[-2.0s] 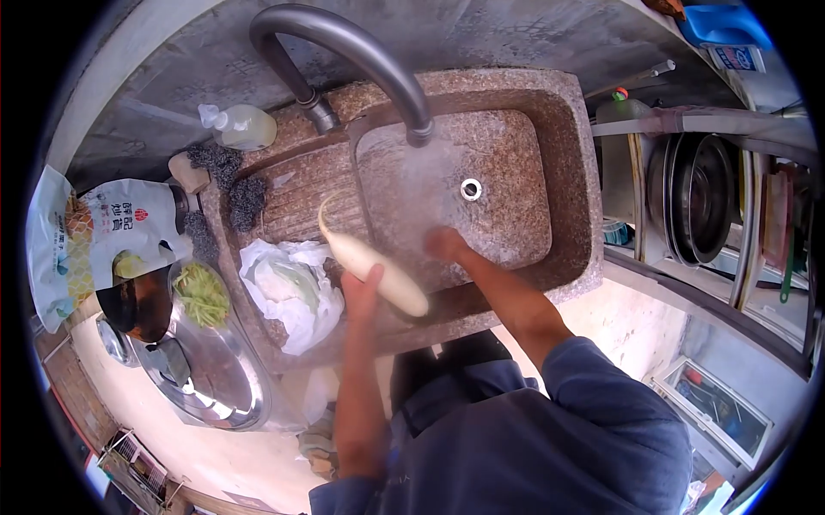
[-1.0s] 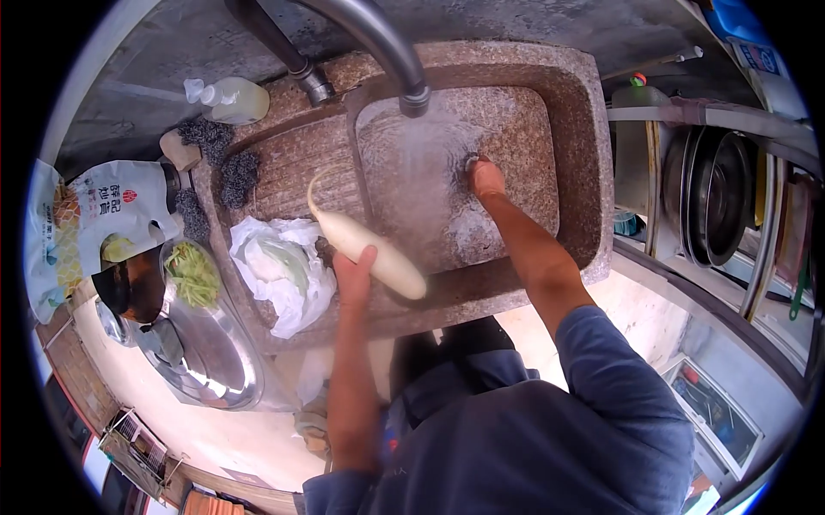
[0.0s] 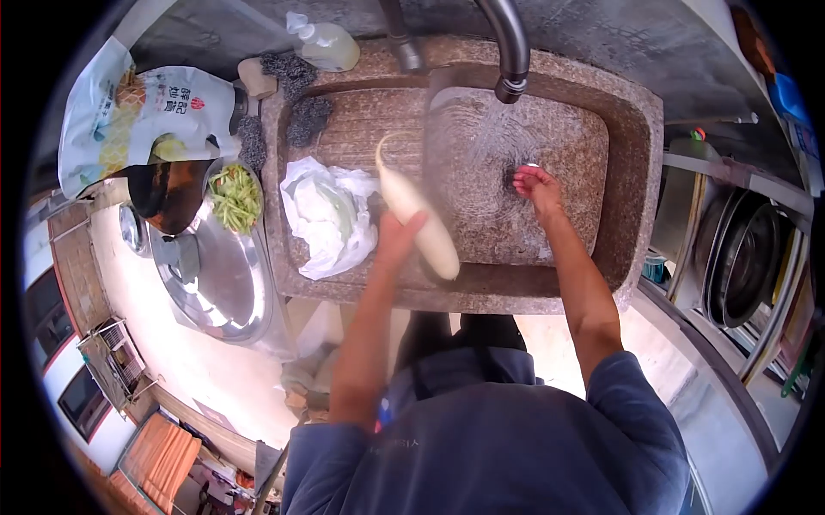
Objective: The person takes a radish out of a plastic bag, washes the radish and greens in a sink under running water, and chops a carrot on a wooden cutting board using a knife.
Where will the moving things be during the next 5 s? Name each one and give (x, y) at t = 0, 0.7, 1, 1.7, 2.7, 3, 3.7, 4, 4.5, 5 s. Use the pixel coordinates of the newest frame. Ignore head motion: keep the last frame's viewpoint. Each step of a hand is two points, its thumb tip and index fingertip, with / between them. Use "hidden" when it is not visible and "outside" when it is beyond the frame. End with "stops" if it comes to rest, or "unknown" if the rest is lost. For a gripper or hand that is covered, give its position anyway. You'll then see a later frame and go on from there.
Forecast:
white radish: (418, 219) (419, 227) (421, 283) (352, 441) (495, 472) (508, 485) outside outside outside outside
left hand: (420, 214)/(421, 209) (428, 217)/(421, 207) (435, 289)/(420, 263) (365, 439)/(347, 436) (490, 469)/(492, 472) (503, 483)/(505, 485) outside outside outside outside
right hand: (522, 176)/(518, 168) (507, 162)/(497, 147) (542, 148)/(525, 135) (444, 58)/(443, 56) (498, 160)/(500, 160) (483, 192)/(488, 174) (400, 511)/(398, 510) outside outside (315, 504)/(315, 492)

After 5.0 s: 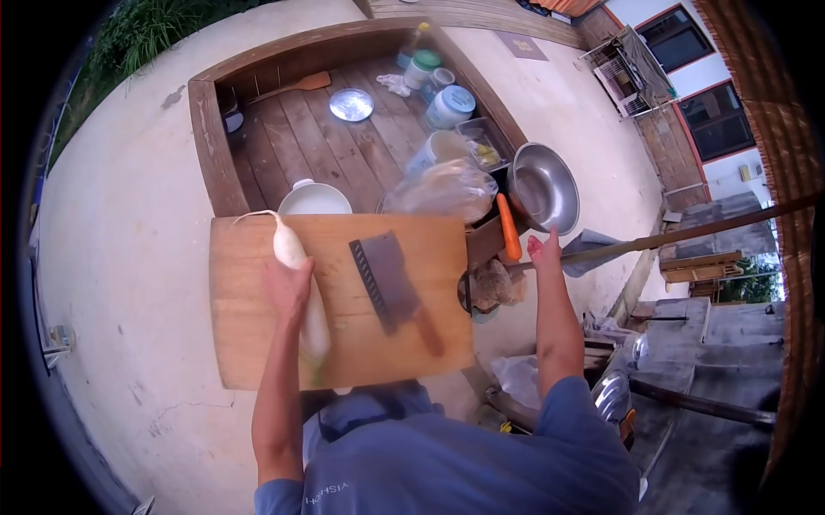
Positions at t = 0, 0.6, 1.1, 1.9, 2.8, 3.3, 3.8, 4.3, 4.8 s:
white radish: (300, 290) (293, 295) (287, 298) (287, 301) (280, 297) (294, 308) hidden hidden hidden
steel mixing bowl: (544, 189) (536, 129) (347, 134) (353, 152) stops
left hand: (310, 261)/(288, 266) (311, 257)/(287, 257) (309, 261)/(286, 253) (300, 262)/(284, 264) (305, 260)/(288, 257) (336, 285)/(314, 281) (479, 392)/(475, 379) (567, 466)/(572, 460) (583, 471)/(580, 469)
right hand: (555, 224)/(542, 235) (538, 174)/(534, 175) (375, 158)/(373, 162) (372, 187)/(374, 188) (387, 176)/(383, 181) (496, 436)/(494, 435) (467, 493)/(463, 494) outside/(465, 514) (439, 514)/(436, 512)

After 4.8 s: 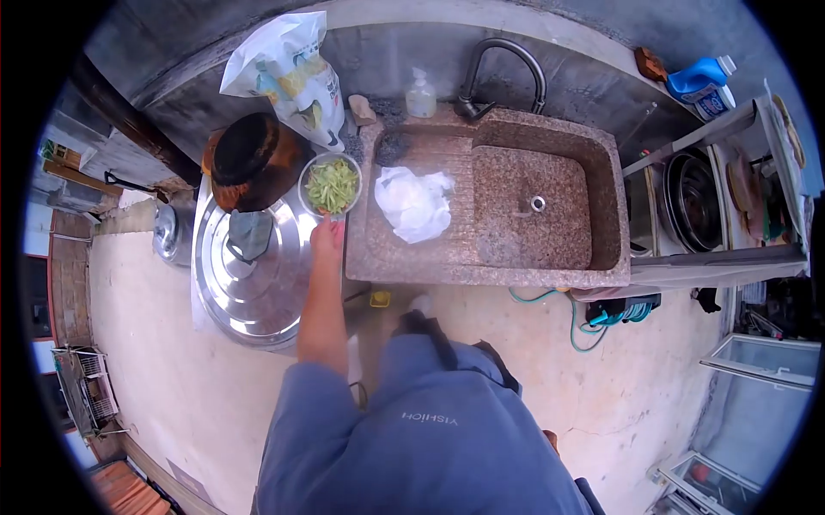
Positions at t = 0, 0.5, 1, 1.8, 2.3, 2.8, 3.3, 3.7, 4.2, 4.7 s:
clear plastic bowl: (331, 185) (332, 192) (517, 291) outside outside outside outside outside stops
pile of vegetable peelings: (331, 185) (332, 195) (517, 294) outside outside outside outside stops
left hand: (327, 216)/(329, 220) (329, 226)/(323, 230) (476, 303)/(470, 301) outside outside outside outside stops
right hand: (538, 429)/(537, 429) (531, 383)/(529, 384) (553, 388)/(555, 379) outside outside outside outside outside stops

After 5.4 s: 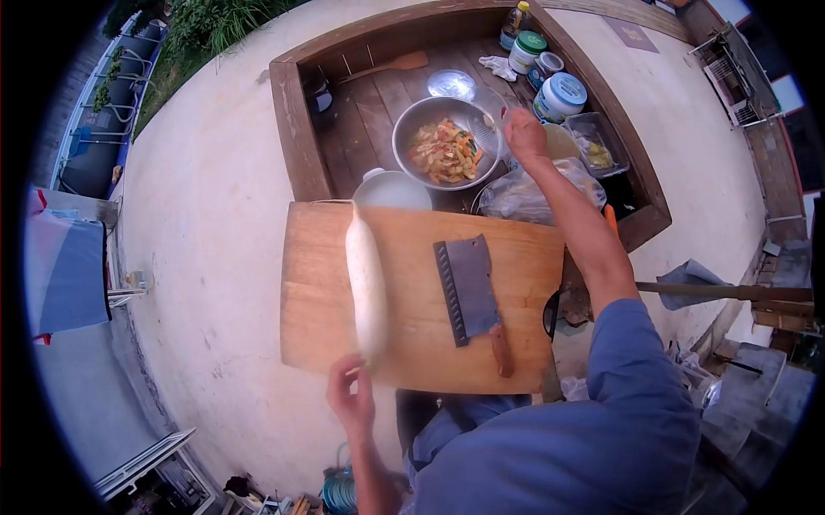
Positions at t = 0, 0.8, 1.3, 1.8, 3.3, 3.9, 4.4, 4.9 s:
clear plastic bowl: (485, 118) (458, 147) (500, 121) (487, 125) (599, 147) stops
left hand: (363, 368)/(359, 361) (446, 167)/(455, 158) (469, 144)/(473, 142) (486, 133)/(490, 129) (424, 207)/(430, 212) (399, 199)/(407, 201) (392, 225)/(391, 222) (443, 165)/(440, 158)
right hand: (509, 123)/(512, 121) (486, 179)/(497, 189) (531, 142)/(536, 144) (523, 141)/(527, 140) (551, 252)/(563, 239) (554, 256)/(566, 244) (552, 252)/(563, 242) (553, 250)/(563, 236)

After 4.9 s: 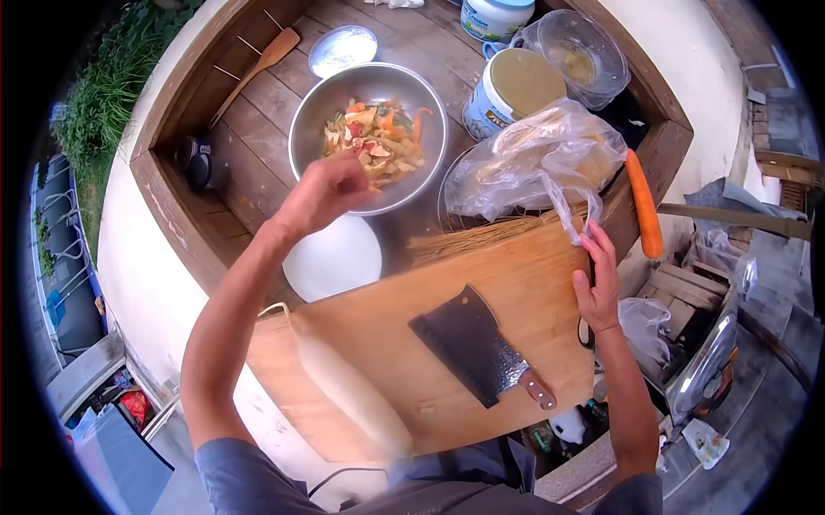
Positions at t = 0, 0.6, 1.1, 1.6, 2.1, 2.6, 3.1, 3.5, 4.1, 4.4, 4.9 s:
orange carrot: (643, 203) (643, 203) (641, 198) (562, 320) (411, 405) (398, 405) (398, 405) (398, 405) (398, 405) (398, 405) (413, 398)
cleaver with wooden handle: (473, 345) (473, 345) (473, 345) (473, 345) (473, 345) (505, 349) (548, 362) (664, 337) (643, 371) (664, 350) (536, 360)
black blade guard: (452, 362) (452, 362) (452, 362) (452, 362) (452, 362) (483, 347) (526, 376) (571, 351) (617, 257) (631, 218) (631, 218)
left hand: (366, 197)/(357, 191) (366, 169)/(364, 128) (438, 379)/(423, 356) (374, 444)/(341, 445) (373, 459)/(347, 458) (462, 431)/(443, 413) (545, 414)/(536, 410) (612, 363)/(599, 363) (646, 220)/(644, 190) (649, 319)/(656, 300) (418, 432)/(421, 426)
right hand: (576, 269)/(585, 237) (583, 282)/(592, 250) (649, 255)/(677, 230) (590, 383)/(610, 366) (461, 444)/(440, 446) (555, 405)/(553, 394) (581, 415)/(588, 407) (653, 395)/(658, 389) (628, 412)/(633, 409) (650, 399)/(657, 394) (584, 414)/(587, 402)

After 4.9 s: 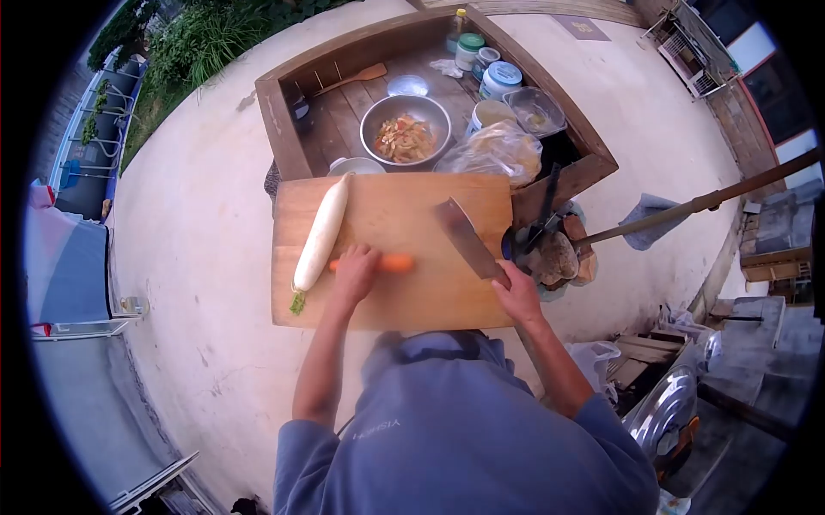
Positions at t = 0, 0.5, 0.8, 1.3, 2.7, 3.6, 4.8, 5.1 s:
orange carrot: (376, 263) (390, 261) (389, 264) (390, 271) (390, 276) (380, 272) stops
cleaver with wooden handle: (467, 238) (440, 238) (426, 251) (407, 226) (404, 223) (415, 241) (414, 246) (402, 225)
left hand: (373, 267)/(378, 259) (394, 269)/(391, 252) (392, 271)/(389, 254) (394, 282)/(392, 262) (395, 287)/(397, 265) (392, 283)/(390, 274) (392, 274)/(386, 262) (394, 280)/(388, 266)
right hand: (498, 282)/(499, 264) (463, 274)/(470, 274) (456, 279)/(464, 279) (433, 262)/(438, 266) (432, 259)/(433, 264) (438, 277)/(445, 282) (440, 283)/(449, 288) (427, 267)/(433, 271)

